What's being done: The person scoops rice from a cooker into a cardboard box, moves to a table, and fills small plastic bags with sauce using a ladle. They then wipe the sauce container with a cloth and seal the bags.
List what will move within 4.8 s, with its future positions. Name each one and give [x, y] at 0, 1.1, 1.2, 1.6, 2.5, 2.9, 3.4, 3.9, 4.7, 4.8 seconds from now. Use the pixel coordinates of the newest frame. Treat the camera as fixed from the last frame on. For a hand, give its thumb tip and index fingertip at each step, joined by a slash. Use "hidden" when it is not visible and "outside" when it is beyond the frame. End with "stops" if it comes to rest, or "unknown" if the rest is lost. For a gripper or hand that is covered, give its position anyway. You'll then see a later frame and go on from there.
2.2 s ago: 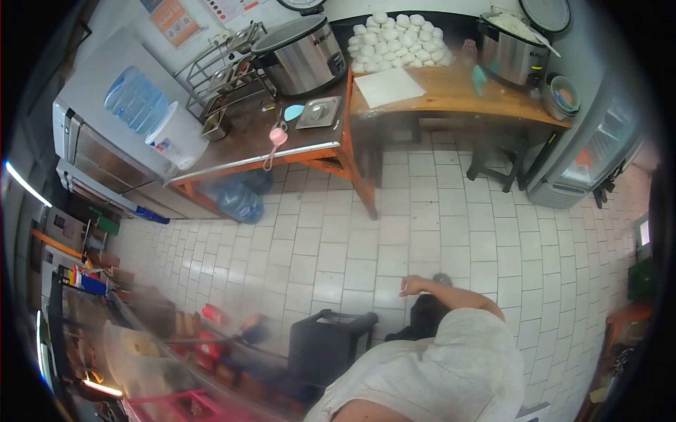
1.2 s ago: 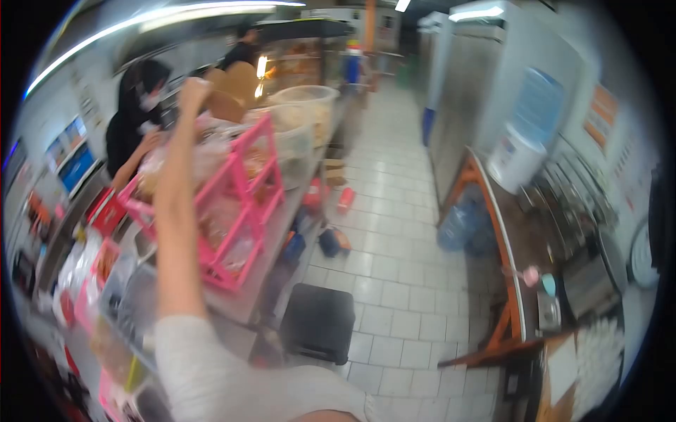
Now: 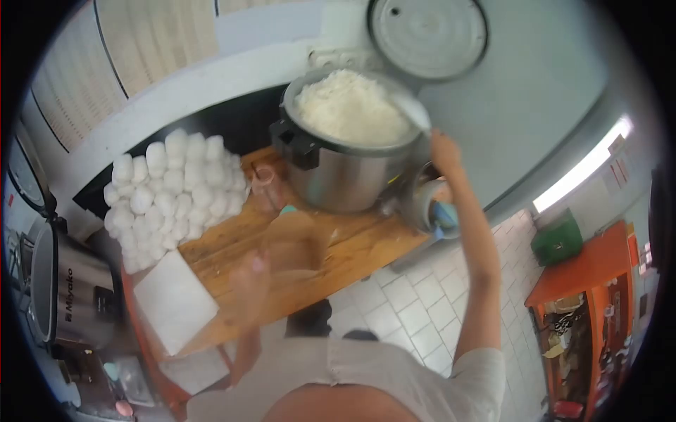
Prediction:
brown cardboard food box: [294, 243] [265, 259] [270, 257] [265, 251] [242, 187] [329, 96] [327, 101] [259, 231] hidden hidden
teal plastic rice scoop: [287, 211] [368, 94] [375, 74] [354, 91] [370, 104] [365, 46] [361, 69] [405, 104] hidden hidden
left hand: [265, 253]/[262, 258] [285, 286]/[235, 267] [289, 289]/[237, 269] [295, 264]/[242, 270] [231, 235]/[222, 226] [318, 117]/[307, 117] [310, 142]/[304, 135] [260, 291]/[252, 290] outside outside
right hand: [435, 145]/[436, 136] [391, 110]/[390, 93] [403, 82]/[402, 71] [384, 87]/[378, 77] [393, 119]/[401, 118] [391, 59]/[396, 61] [381, 74]/[379, 51] [285, 266]/[268, 205] unknown

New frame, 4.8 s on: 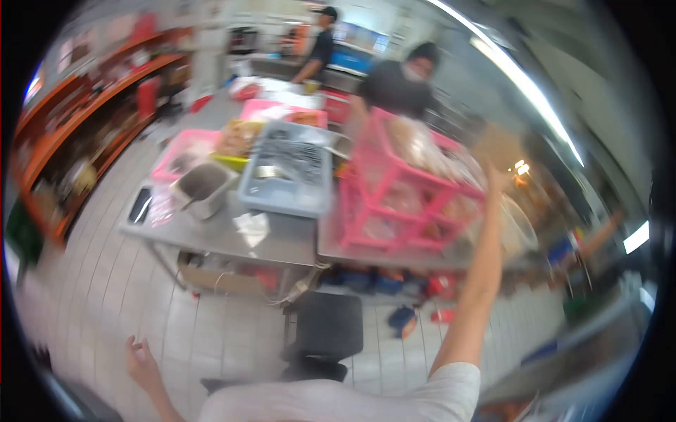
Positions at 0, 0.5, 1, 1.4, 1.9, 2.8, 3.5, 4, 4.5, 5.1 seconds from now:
small clear plastic bag: hidden hidden hidden [120, 290] [139, 241] [137, 199] [135, 218] [141, 221] [147, 216] [102, 191]

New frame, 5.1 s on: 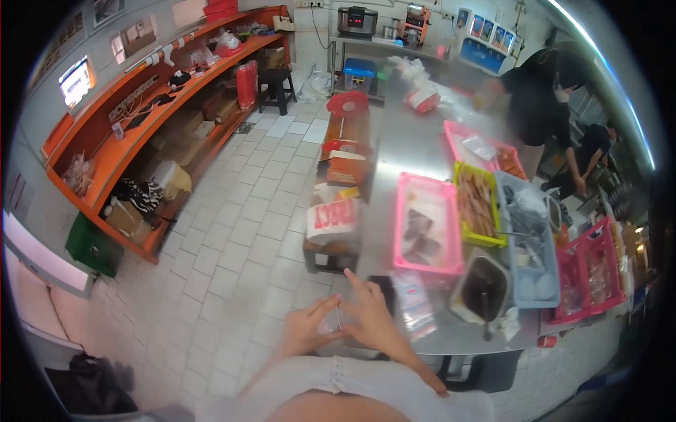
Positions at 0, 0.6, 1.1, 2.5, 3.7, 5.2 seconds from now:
small clear plastic bag: [334, 320] [261, 208] [292, 143] [305, 249] [310, 85] [323, 75]
red food box in clear bag: [423, 99] [423, 99] [423, 99] [423, 99] [423, 99] [449, 110]
left hand: [346, 334]/[338, 300] [269, 217]/[264, 192] [297, 150]/[296, 135] [302, 256]/[314, 222] [313, 87]/[318, 76] [325, 83]/[328, 71]
right hand: [346, 328]/[340, 306] [268, 213]/[265, 206] [298, 147]/[297, 143] [326, 246]/[315, 246] [317, 89]/[315, 90] [466, 90]/[468, 95]

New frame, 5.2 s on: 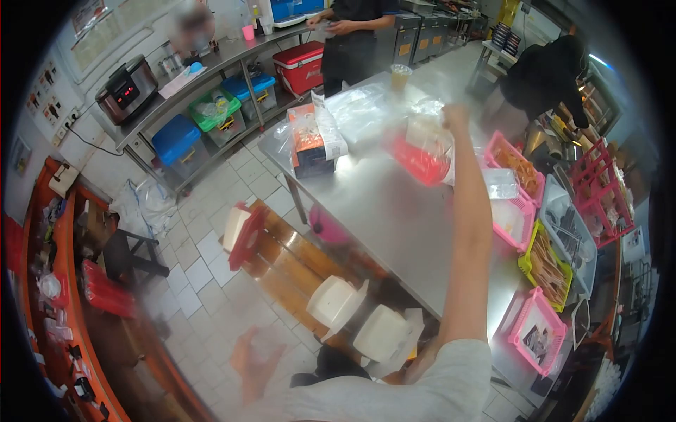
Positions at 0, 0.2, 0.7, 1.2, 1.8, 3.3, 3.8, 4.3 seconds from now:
small clear plastic bag: [264, 346] [255, 338] [255, 334] [276, 412] outside [562, 382] [564, 379] [569, 374]
red food box in clear bag: [425, 150] [437, 130] [433, 132] [443, 121] stops
left hand: [283, 348]/[255, 328] [271, 340]/[244, 321] [270, 335]/[245, 318] [296, 411]/[268, 397] outside/[481, 414] [568, 372]/[562, 373] [569, 370]/[564, 372] [574, 366]/[570, 366]
right hand: [442, 106]/[441, 109] [459, 84]/[454, 86] [451, 107]/[458, 107] [477, 359]/[472, 355] outside [589, 320]/[588, 320] [581, 333]/[579, 331] [581, 331]/[579, 328]

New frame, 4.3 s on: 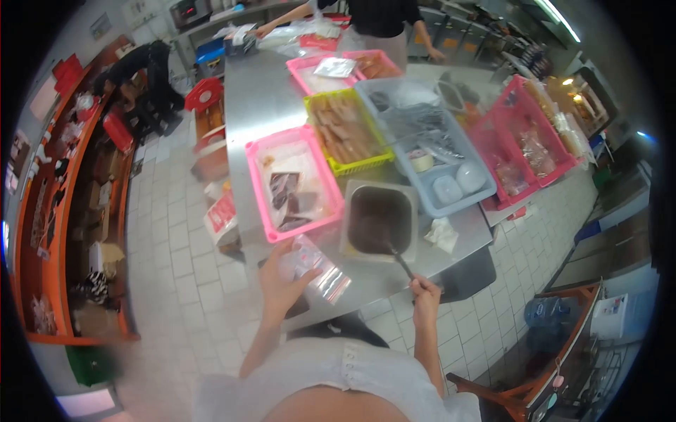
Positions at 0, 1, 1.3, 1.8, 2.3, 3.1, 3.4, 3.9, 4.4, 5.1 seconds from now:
black sauce ladle: [400, 262] [404, 254] [403, 253] [416, 240] [437, 201] [442, 215] [437, 223] [386, 249] stops
small clear plastic bag: [290, 265] [333, 98] [341, 105] [315, 207] [380, 198] [380, 198] [380, 201] [371, 219] [347, 249] [314, 260]
left hand: [318, 274]/[295, 244] [349, 114]/[330, 72] [357, 117]/[336, 82] [347, 222]/[323, 187] [403, 220]/[386, 181] [406, 217]/[387, 179] [405, 219]/[385, 181] [392, 238]/[370, 201] [346, 253]/[342, 250] [304, 270]/[299, 266]
right hand: [412, 281]/[412, 275] [419, 270]/[416, 266] [418, 272]/[416, 267] [429, 257]/[426, 253] [468, 239]/[466, 231] [485, 248]/[485, 241] [485, 254]/[482, 245] [421, 242]/[435, 225] [359, 256]/[355, 249] [327, 271]/[327, 265]

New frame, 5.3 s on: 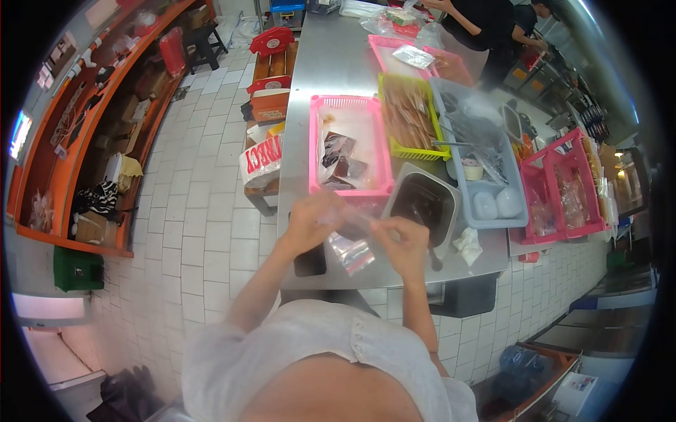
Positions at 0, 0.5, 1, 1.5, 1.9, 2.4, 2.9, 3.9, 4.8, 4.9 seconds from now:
small clear plastic bag: [351, 218] [354, 169] [354, 169] [354, 169] [354, 169] [354, 169] [354, 169] [354, 169] hidden hidden
small clear plastic bag: hidden [308, 217] [325, 210] [320, 214] [348, 229] [357, 250] [366, 265] [352, 265] [326, 280] [327, 291]
left hand: [340, 214]/[339, 205] [306, 201]/[310, 191] [334, 219]/[340, 206] [330, 211]/[333, 200] [368, 232]/[370, 227] [379, 256]/[376, 258] [371, 271]/[371, 254] [354, 272]/[355, 261] [327, 285]/[327, 276] [328, 297]/[329, 289]
right hand: [375, 226]/[376, 221] [330, 214]/[335, 205] [335, 229]/[339, 222] [384, 221]/[384, 219] [391, 237]/[396, 228] [382, 269]/[383, 258] [380, 269]/[385, 259] [364, 265]/[363, 253] [333, 281]/[338, 260] [332, 294]/[335, 276]

